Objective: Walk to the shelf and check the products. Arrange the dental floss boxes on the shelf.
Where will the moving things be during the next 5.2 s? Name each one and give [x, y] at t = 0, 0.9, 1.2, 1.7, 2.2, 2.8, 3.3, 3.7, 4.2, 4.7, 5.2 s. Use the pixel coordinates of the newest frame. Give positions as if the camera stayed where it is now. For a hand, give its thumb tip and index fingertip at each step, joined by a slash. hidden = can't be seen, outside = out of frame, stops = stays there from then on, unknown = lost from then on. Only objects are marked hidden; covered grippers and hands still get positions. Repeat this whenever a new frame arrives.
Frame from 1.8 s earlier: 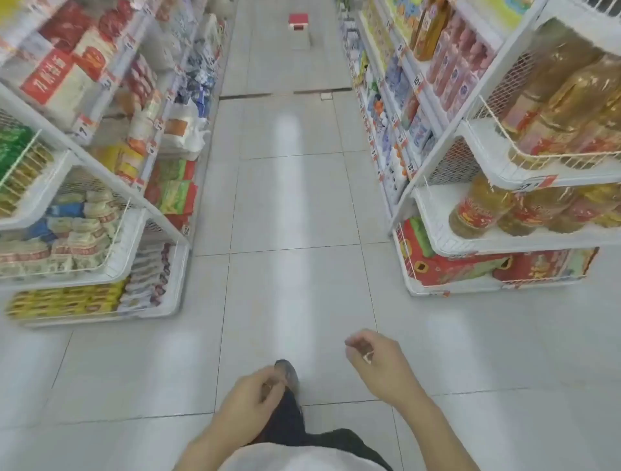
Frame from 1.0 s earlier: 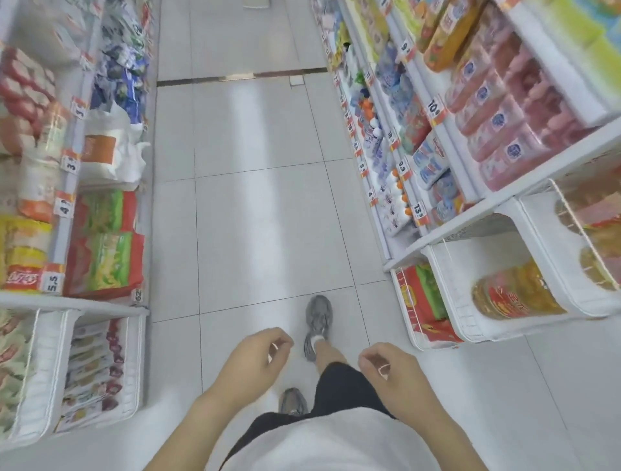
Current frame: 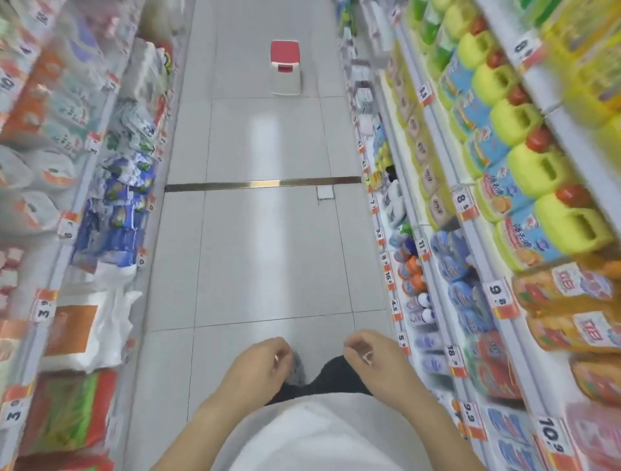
left hand: [287, 356]/[289, 366] [276, 43]/[276, 51] outside outside outside outside outside outside outside outside outside
right hand: [348, 351]/[345, 353] [306, 28]/[305, 31] outside outside outside outside outside outside outside stops

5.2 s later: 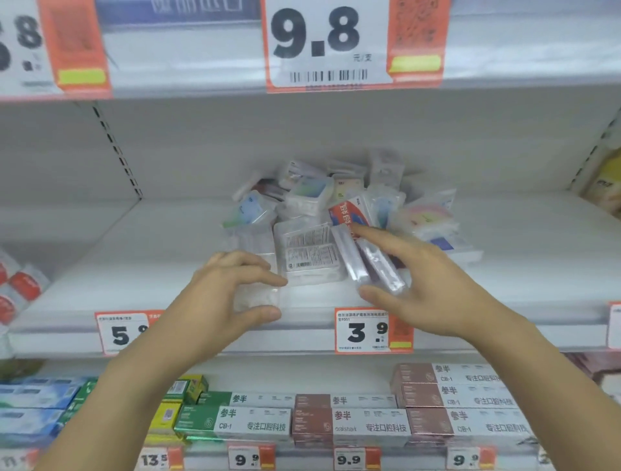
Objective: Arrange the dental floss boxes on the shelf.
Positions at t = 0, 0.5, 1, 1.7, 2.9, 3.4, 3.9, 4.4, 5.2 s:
clear floss pick box: [258, 294] [271, 296] [310, 289] [296, 292] stops
red and blue floss box: [382, 265] [359, 261] [392, 243] [481, 217] [617, 286] stops
red and blue floss box: hidden hidden hidden [595, 232] outside stops
red and blue floss box: [351, 214] [351, 214] [351, 214] [351, 214] [355, 234] [383, 204] [508, 243] [557, 241] [578, 256]
red and blue floss box: [350, 255] [337, 254] [396, 281] hidden [393, 253] [469, 209] [608, 223] outside outside
pink and yellow floss box: [425, 218] [425, 218] [425, 218] [425, 218] [425, 218] [425, 218] [425, 218] [425, 218] [386, 234]
left hand: [285, 314]/[291, 284] [278, 298]/[281, 282] [323, 293]/[316, 266] [478, 209]/[463, 196] [355, 237]/[358, 211] [395, 174]/[373, 178] [520, 211]/[502, 205] [590, 248]/[522, 216] [453, 256]/[456, 207]
right hand: [361, 285]/[352, 221] [336, 276]/[342, 239] [424, 222]/[405, 235] [594, 225]/outside [377, 260]/[409, 239] [491, 207]/[525, 181] outside outside [549, 239]/[549, 223]

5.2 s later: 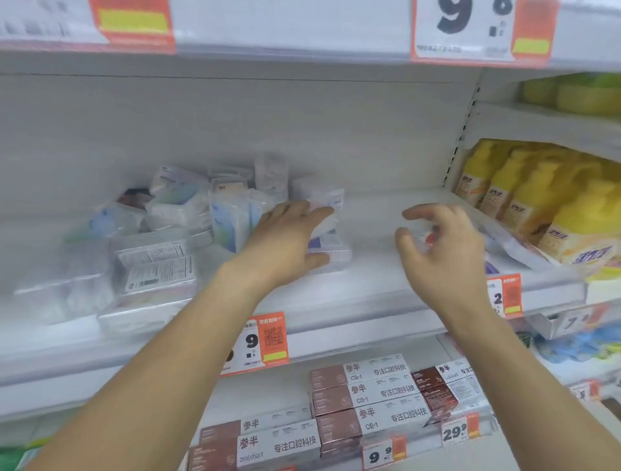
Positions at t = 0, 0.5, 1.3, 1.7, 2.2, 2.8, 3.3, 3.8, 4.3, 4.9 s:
red and blue floss box: [446, 243] [456, 250] [456, 250] [456, 250] [456, 250] [456, 250] hidden hidden hidden hidden
red and blue floss box: [328, 246] [314, 245] [286, 219] [314, 216] [452, 230] [433, 227] stops
red and blue floss box: [330, 261] [314, 262] [341, 217] [407, 203] [504, 209] hidden hidden hidden hidden hidden
pink and yellow floss box: [267, 239] [242, 252] hidden hidden [230, 277] stops
clear bag of floss picks: [66, 284] [66, 284] [66, 284] [66, 284] [66, 284] [66, 284] [70, 289] [75, 295] [47, 246] [107, 186]
blue and green floss box: [179, 205] [179, 205] [179, 205] [179, 205] [179, 205] [179, 205] [150, 216] [119, 228] [122, 249] [122, 263]
blue and green floss box: [105, 223] [105, 223] [105, 223] [105, 223] [105, 223] [105, 223] [93, 233] [82, 243] [75, 244] [66, 245]
left hand: [329, 255]/[330, 205] [251, 241]/[245, 215] [294, 216]/[268, 183] [300, 198]/[299, 192] [447, 246]/[453, 226] [283, 224]/[263, 185] [177, 203]/[179, 189] [102, 254]/[100, 225] [38, 206]/outside [59, 148]/[67, 158]
right hand: [404, 229]/[402, 215] [298, 275]/[312, 227] [347, 203]/[319, 221] [414, 206]/[427, 200] [512, 216]/[518, 199] [321, 241]/[316, 227] [197, 216]/[206, 188] [140, 270]/[142, 185] [111, 276]/[108, 223] [252, 159]/[266, 141]

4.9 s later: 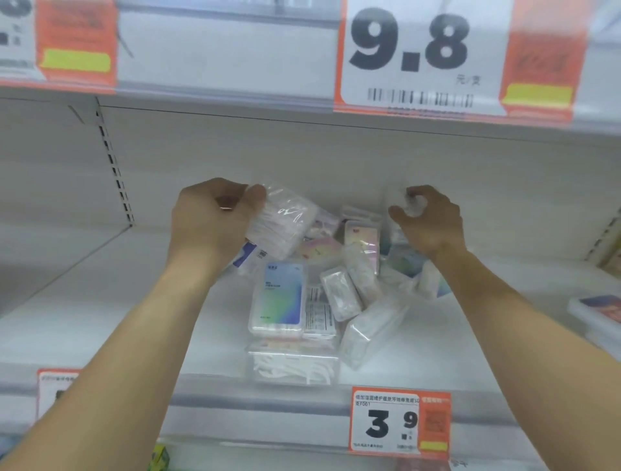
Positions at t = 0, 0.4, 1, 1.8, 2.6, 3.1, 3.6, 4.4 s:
clear bag of floss picks: [279, 220] [184, 221] [44, 318] [15, 313] stops
clear purple-label floss pack: [406, 214] [267, 218] [118, 300] [93, 320] stops
red and blue floss box: [247, 256] [247, 256] [247, 256] [233, 241] [290, 183] [496, 224] outside outside
red and blue floss box: hidden hidden [245, 238] hidden [277, 226] [382, 227] outside hidden
left hand: [259, 184]/[258, 191] [154, 175]/[151, 184] [68, 250]/[77, 248] [243, 255]/[219, 220] [285, 225]/[269, 209] [363, 192]/[358, 164] outside/[607, 288] [514, 313]/[450, 265]
right hand: [394, 207]/[408, 191] [276, 254]/[259, 181] [89, 327]/[122, 257] [236, 275]/[233, 222] [279, 209]/[307, 188] [483, 229]/[486, 216] outside [499, 292]/[499, 271]

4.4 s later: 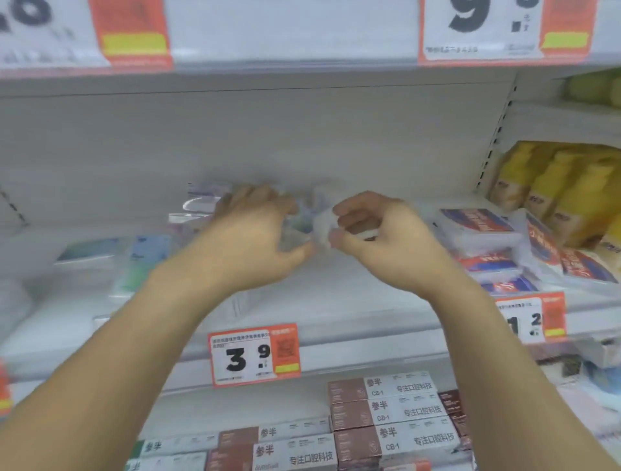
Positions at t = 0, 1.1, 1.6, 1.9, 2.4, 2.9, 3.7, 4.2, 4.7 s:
blue and green floss box: [144, 264] [192, 266] [200, 270] stops
pink and yellow floss box: hidden [245, 216] [215, 231] [244, 218] [264, 213] [261, 240] stops
red and blue floss box: hidden hidden hidden [216, 193] [216, 193] [252, 197] [244, 186] [262, 184] [199, 225]
small purple-label floss pack: [207, 195] [207, 195] [207, 195] [207, 195] [207, 195] [209, 191] [177, 208] [158, 223] [58, 195]
left hand: [324, 245]/[298, 213] [205, 262]/[213, 235] [163, 220]/[173, 204] [167, 235]/[163, 253] [145, 281]/[143, 252] [213, 227]/[209, 195] [183, 215]/[168, 191] [157, 236]/[148, 207] [31, 194]/[27, 157]
right hand: [330, 230]/[335, 212] [240, 211]/[249, 194] [194, 259]/[201, 228] [222, 249]/[233, 205] [244, 239]/[240, 194] [230, 195]/[250, 177] [248, 164]/[260, 186] [276, 156]/[269, 185] [195, 210]/[198, 203]

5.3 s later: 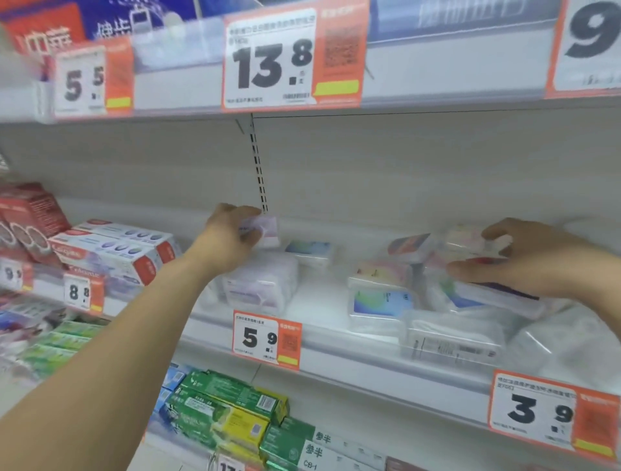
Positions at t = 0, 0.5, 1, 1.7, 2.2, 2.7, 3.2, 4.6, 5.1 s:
red and blue floss box: [495, 289] [468, 238] [614, 221] outside outside outside hidden hidden hidden
clear floss pack: hidden hidden hidden outside outside outside [590, 240] [247, 213] hidden
left hand: [256, 229]/[258, 211] [259, 233]/[247, 218] [583, 221]/[534, 208] outside outside outside/[609, 319] outside/[616, 316] [250, 259]/[212, 234] [301, 219]/[299, 203]
right hand: [445, 271]/[479, 243] [461, 213]/[468, 200] outside/[578, 182] outside outside outside [583, 250]/[605, 221] [240, 236]/[255, 200] [352, 257]/[361, 231]

